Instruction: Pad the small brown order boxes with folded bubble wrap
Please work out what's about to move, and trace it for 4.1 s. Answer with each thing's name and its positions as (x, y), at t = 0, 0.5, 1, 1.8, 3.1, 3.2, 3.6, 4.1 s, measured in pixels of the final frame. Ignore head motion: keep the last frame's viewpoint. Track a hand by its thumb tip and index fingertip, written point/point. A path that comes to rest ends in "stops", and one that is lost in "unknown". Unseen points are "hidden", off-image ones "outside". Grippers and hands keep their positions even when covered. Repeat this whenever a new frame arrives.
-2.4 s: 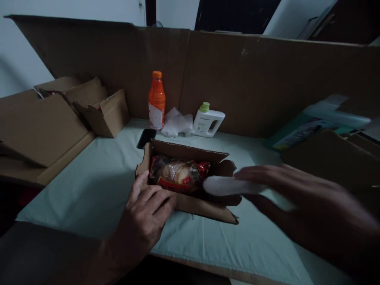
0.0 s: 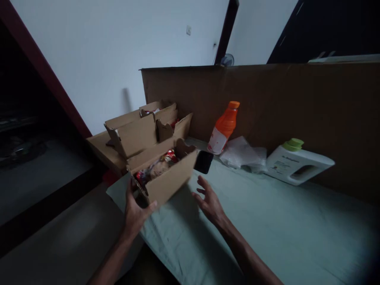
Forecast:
small brown box with cookie packet: (163, 172) (150, 149) stops
left hand: (154, 199)/(134, 178) (151, 166)/(128, 158) (186, 215)/(192, 206) (211, 184)/(207, 168) (213, 213)/(206, 191) (213, 230)/(210, 208) (219, 245)/(221, 227) (235, 223)/(237, 215)
right hand: (194, 194)/(197, 178) (185, 206)/(179, 198) (192, 198)/(188, 190) (243, 224)/(239, 213) (242, 228)/(239, 215) (242, 228)/(239, 214) outside/(223, 263) (263, 191)/(255, 187)

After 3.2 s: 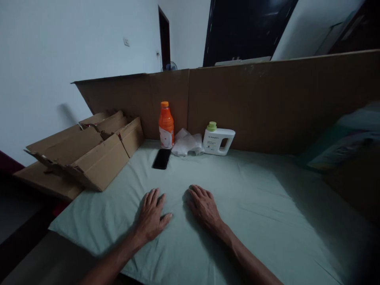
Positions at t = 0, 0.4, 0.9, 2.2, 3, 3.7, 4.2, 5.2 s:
bubble wrap sheet: hidden hidden hidden (183, 186) (157, 166) (136, 165) stops
bubble wrap sheet: hidden hidden hidden hidden (188, 142) (187, 134) (183, 176) (163, 208)
left hand: (169, 212)/(165, 194) (171, 222)/(172, 206) (184, 198)/(186, 191) (176, 186)/(177, 179) (169, 180)/(166, 169) (172, 182)/(168, 170) (176, 190)/(174, 172) (173, 193)/(178, 182)
right hand: (189, 200)/(187, 190) (183, 252)/(175, 235) (199, 165)/(195, 164) (198, 188)/(192, 182) (196, 173)/(194, 174) (198, 142)/(201, 137) (190, 190)/(192, 191) (191, 192)/(192, 192)

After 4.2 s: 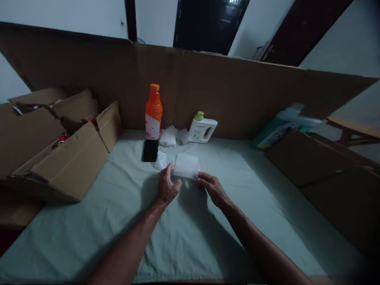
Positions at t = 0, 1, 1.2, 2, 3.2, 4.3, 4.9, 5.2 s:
bubble wrap sheet: (161, 161) (161, 161) (161, 161) (177, 162) (198, 186) (203, 167) stops
bubble wrap sheet: (186, 166) (172, 202) (172, 198) (160, 190) (166, 196) hidden (195, 197) (194, 196)
left hand: (178, 181)/(173, 164) (179, 185)/(180, 173) (174, 184)/(177, 181) (160, 172)/(161, 175) (165, 173)/(165, 173) unknown
right hand: (195, 180)/(194, 179) (195, 180)/(194, 181) (196, 166)/(196, 165) (194, 168)/(193, 158) (201, 165)/(200, 160) (190, 216)/(188, 193) (205, 211)/(196, 202) (216, 219)/(207, 208)

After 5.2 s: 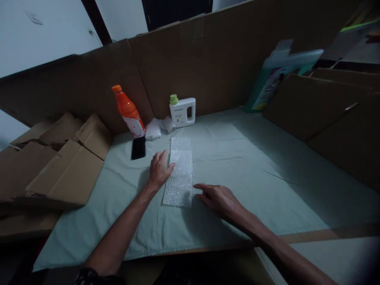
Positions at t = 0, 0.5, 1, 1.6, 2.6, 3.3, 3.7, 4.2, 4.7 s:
bubble wrap sheet: (181, 147) (181, 147) (179, 151) (180, 152) (183, 168) (186, 185) (186, 178) (180, 193) (174, 193)
bubble wrap sheet: (179, 178) (178, 167) (179, 164) (178, 163) (185, 179) (187, 191) (186, 179) (180, 193) (174, 192)
small brown box with red snack packets: (350, 139) (350, 139) (350, 139) (350, 139) (350, 139) (350, 139) (350, 139) (350, 139) outside
left hand: (172, 165)/(169, 153) (169, 164)/(177, 165) (172, 166)/(171, 156) (170, 182)/(176, 162) (179, 183)/(184, 176) (179, 194)/(183, 187) (174, 185)/(172, 178) (184, 192)/(178, 187) (173, 190)/(169, 183)
right hand: (198, 193)/(191, 185) (187, 180)/(185, 183) (185, 171)/(183, 167) (182, 171)/(182, 173) (194, 194)/(187, 186) (198, 196)/(191, 191) (194, 184)/(190, 179) (204, 194)/(203, 187) outside

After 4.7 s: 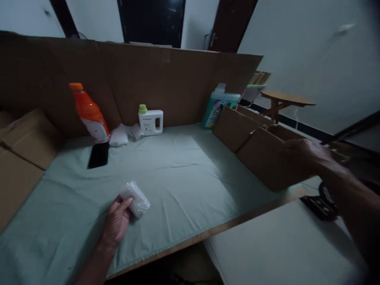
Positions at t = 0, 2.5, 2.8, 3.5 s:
bubble wrap sheet: (135, 199) hidden (133, 189) (130, 189)
bubble wrap sheet: (135, 199) hidden (133, 189) (130, 189)
small brown box with red snack packets: (273, 157) (144, 175) (145, 176) (151, 171)
left hand: (134, 196)/(131, 189) (119, 210)/(128, 202) (118, 210)/(127, 202) (111, 216)/(90, 189)
right hand: (282, 130)/(286, 148) (135, 186)/(135, 185) (129, 189)/(132, 190) (202, 164)/(199, 162)

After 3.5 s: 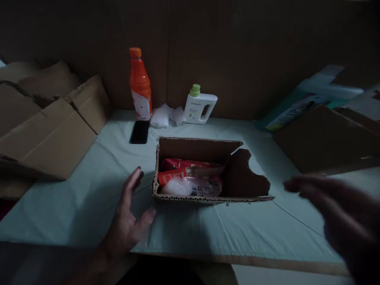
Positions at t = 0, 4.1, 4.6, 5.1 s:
small brown box with tissue packs: (324, 141) hidden (282, 178) (232, 201)
left hand: (153, 207)/(139, 174) (166, 174)/(171, 171) (164, 173)/(165, 165) (183, 218)/(196, 191)

